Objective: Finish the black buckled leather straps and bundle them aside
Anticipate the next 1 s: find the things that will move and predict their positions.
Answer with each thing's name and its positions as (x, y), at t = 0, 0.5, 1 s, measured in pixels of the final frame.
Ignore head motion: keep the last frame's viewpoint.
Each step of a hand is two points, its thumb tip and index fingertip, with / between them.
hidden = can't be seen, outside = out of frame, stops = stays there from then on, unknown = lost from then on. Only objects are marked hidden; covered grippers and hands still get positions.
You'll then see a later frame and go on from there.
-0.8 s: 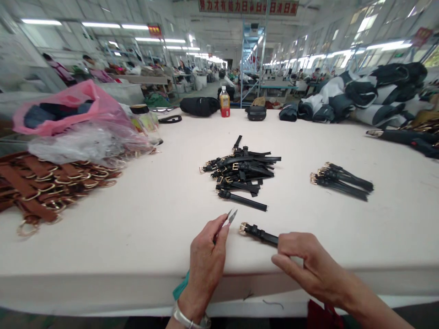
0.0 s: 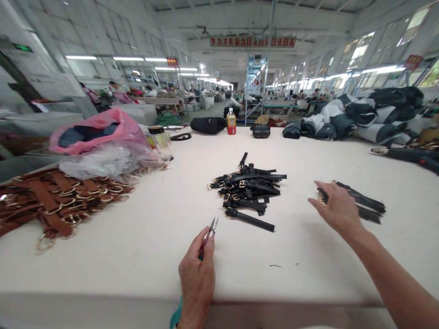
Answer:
thread snips: (210, 235) (213, 238) (225, 244)
black buckled leather strap: (357, 209) (348, 204) (348, 204)
black buckled leather strap: (250, 219) (243, 220) (266, 251)
left hand: (211, 237)/(208, 228) (216, 239)/(212, 229) (225, 247)/(225, 235)
right hand: (308, 197)/(312, 184) (240, 224)/(238, 220) (264, 256)/(265, 251)

